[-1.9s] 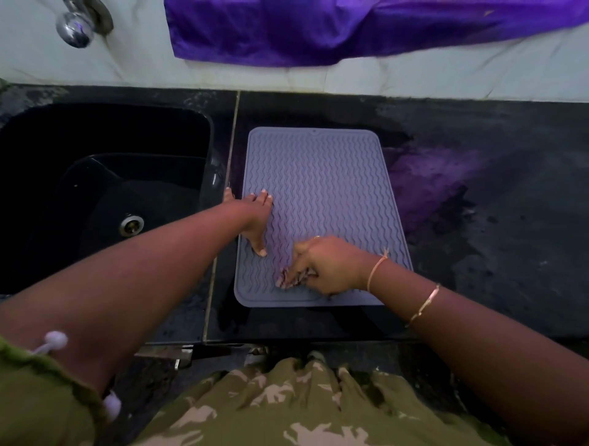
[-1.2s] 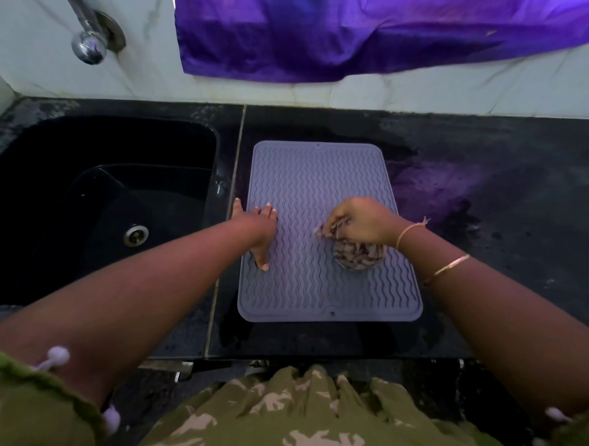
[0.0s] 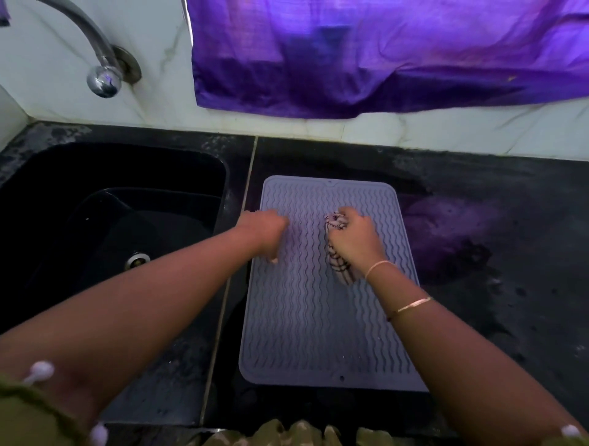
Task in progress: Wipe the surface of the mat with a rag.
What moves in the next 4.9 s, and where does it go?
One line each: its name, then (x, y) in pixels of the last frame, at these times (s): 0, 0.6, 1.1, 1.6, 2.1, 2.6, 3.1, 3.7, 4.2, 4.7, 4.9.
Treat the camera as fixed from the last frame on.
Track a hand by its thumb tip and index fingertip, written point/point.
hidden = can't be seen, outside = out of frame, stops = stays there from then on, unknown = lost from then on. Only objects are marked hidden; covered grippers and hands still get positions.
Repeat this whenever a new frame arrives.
checkered beige rag: (338, 248) (323, 227) (341, 224) (357, 271) (336, 245) (345, 301) (342, 279) (357, 223) (319, 258) (317, 271) (316, 294)
left hand: (277, 261)/(283, 226) (279, 263)/(292, 209) (283, 245)/(294, 215) (280, 261)/(289, 213) (281, 264)/(287, 212) (283, 263)/(288, 208) (284, 263)/(288, 225) (282, 260)/(288, 238) (286, 272)/(287, 236) (290, 284)/(286, 234) (290, 285)/(286, 235)
right hand: (332, 226)/(339, 209) (306, 193)/(316, 179) (325, 186)/(324, 173) (327, 249)/(313, 235) (321, 228)/(308, 215) (337, 294)/(313, 289) (331, 265)/(319, 255) (359, 205)/(352, 167) (334, 230)/(356, 216) (310, 313)/(311, 275) (312, 337)/(309, 298)

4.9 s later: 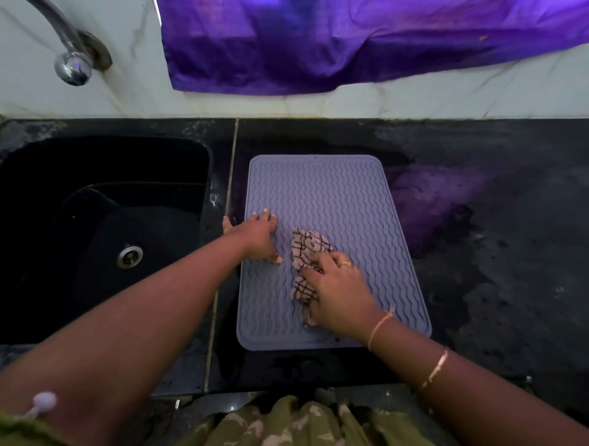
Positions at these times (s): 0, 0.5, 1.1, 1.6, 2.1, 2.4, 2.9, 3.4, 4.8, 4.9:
checkered beige rag: (307, 262) (311, 211) (321, 221) (316, 270) (328, 250) (321, 240) (299, 255) (329, 248) (333, 326) (342, 315)
left hand: (282, 258)/(274, 211) (282, 262)/(273, 210) (280, 261)/(273, 210) (280, 259)/(271, 209) (275, 257)/(280, 246) (280, 281)/(272, 249) (288, 308)/(272, 251) (290, 309)/(272, 248) (287, 312)/(275, 248) (286, 312)/(275, 248)
right hand: (306, 302)/(301, 267) (314, 217)/(309, 182) (319, 220)/(314, 191) (318, 279)/(302, 257) (338, 253)/(332, 235) (329, 205)/(328, 191) (313, 272)/(300, 246) (315, 237)/(315, 216) (358, 318)/(319, 318) (364, 305)/(328, 306)

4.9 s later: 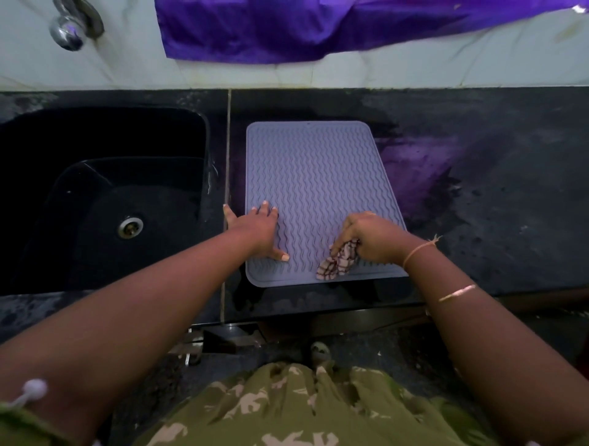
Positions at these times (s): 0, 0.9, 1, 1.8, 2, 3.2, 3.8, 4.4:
checkered beige rag: (339, 260) (336, 267) (342, 258) (329, 150) (327, 162) (323, 161) (323, 171) (325, 178)
left hand: (289, 257)/(275, 203) (288, 258)/(272, 202) (288, 258)/(273, 202) (288, 259)/(273, 201) (288, 260)/(272, 203) (308, 219)/(302, 158) (308, 219)/(303, 158) (309, 215)/(298, 167)
right hand: (359, 244)/(327, 248) (357, 251)/(325, 259) (363, 242)/(334, 249) (356, 119)/(359, 107) (319, 120)/(332, 117) (319, 179)/(321, 159) stops

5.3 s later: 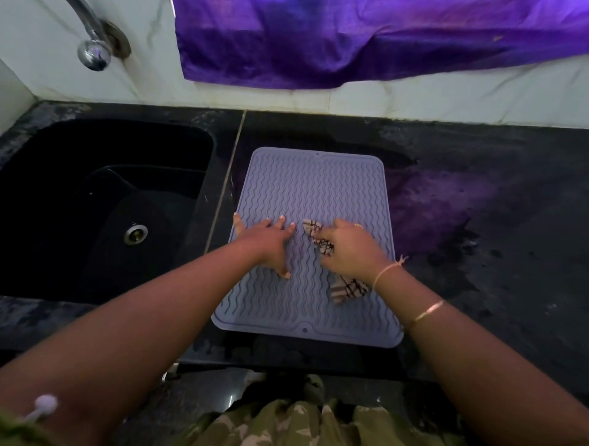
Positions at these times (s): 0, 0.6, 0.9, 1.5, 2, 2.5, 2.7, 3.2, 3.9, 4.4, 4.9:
checkered beige rag: (333, 261) (340, 257) (357, 300) (344, 310) (330, 255) (313, 236) (317, 245) (325, 231) (331, 249) (328, 284) (318, 250)
left hand: (290, 275)/(291, 219) (289, 273)/(290, 218) (290, 272)/(292, 220) (294, 269)/(294, 227) (294, 271)/(294, 226) (288, 280)/(296, 226) (281, 288)/(294, 227) stops
right hand: (319, 255)/(313, 230) (326, 243)/(321, 230) (331, 288)/(321, 275) (315, 290)/(315, 283) (330, 240)/(323, 230) (292, 258)/(321, 222) (311, 272)/(327, 244) (315, 244)/(329, 224) (331, 258)/(339, 247) (326, 312)/(335, 297) (310, 276)/(328, 252)

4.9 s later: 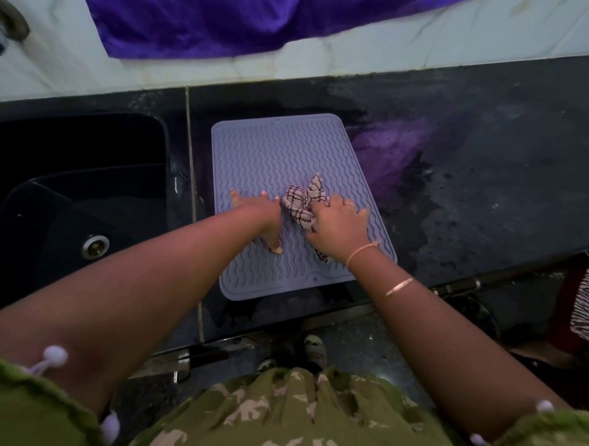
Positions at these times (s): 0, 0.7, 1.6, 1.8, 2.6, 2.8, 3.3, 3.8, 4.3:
checkered beige rag: (306, 207) (328, 218) (359, 156) (339, 121) (332, 134) (314, 130) (313, 168) (296, 137) (324, 174)
left hand: (281, 251)/(276, 194) (282, 251)/(277, 192) (280, 211)/(270, 184) (281, 200)/(286, 147) (285, 202)/(278, 150) stops
right hand: (305, 232)/(315, 207) (330, 225)/(332, 217) (359, 131)/(355, 132) (331, 83)/(333, 92) (327, 120)/(337, 115) (305, 117)/(306, 104) (329, 172)/(303, 161) (308, 147)/(297, 132) (317, 171)/(311, 152)

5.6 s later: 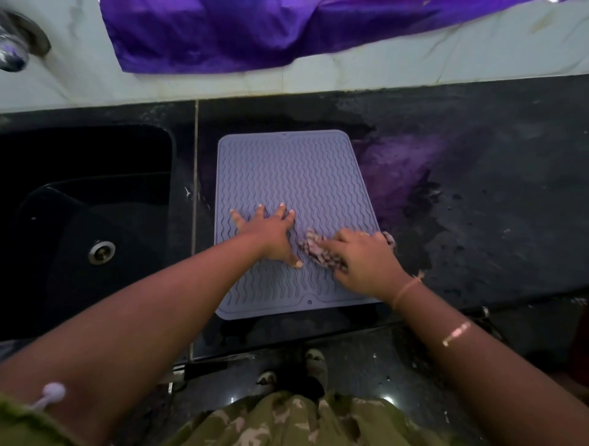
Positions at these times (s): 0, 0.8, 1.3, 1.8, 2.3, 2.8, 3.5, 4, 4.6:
checkered beige rag: (324, 250) (363, 289) (340, 169) (328, 207) (342, 244) (366, 173) (311, 165) (329, 171) (333, 175)
left hand: (303, 264)/(292, 206) (302, 264)/(292, 206) (303, 266)/(292, 207) (303, 264)/(293, 206) (303, 264)/(293, 206) (302, 235)/(294, 196) (304, 231)/(294, 162) stops
right hand: (331, 266)/(319, 238) (355, 290)/(345, 274) (355, 162)/(341, 141) (305, 215)/(338, 180) (339, 283)/(344, 272) (368, 162)/(371, 165) (304, 146)/(314, 126) (319, 143)/(328, 129) (329, 165)/(328, 146)

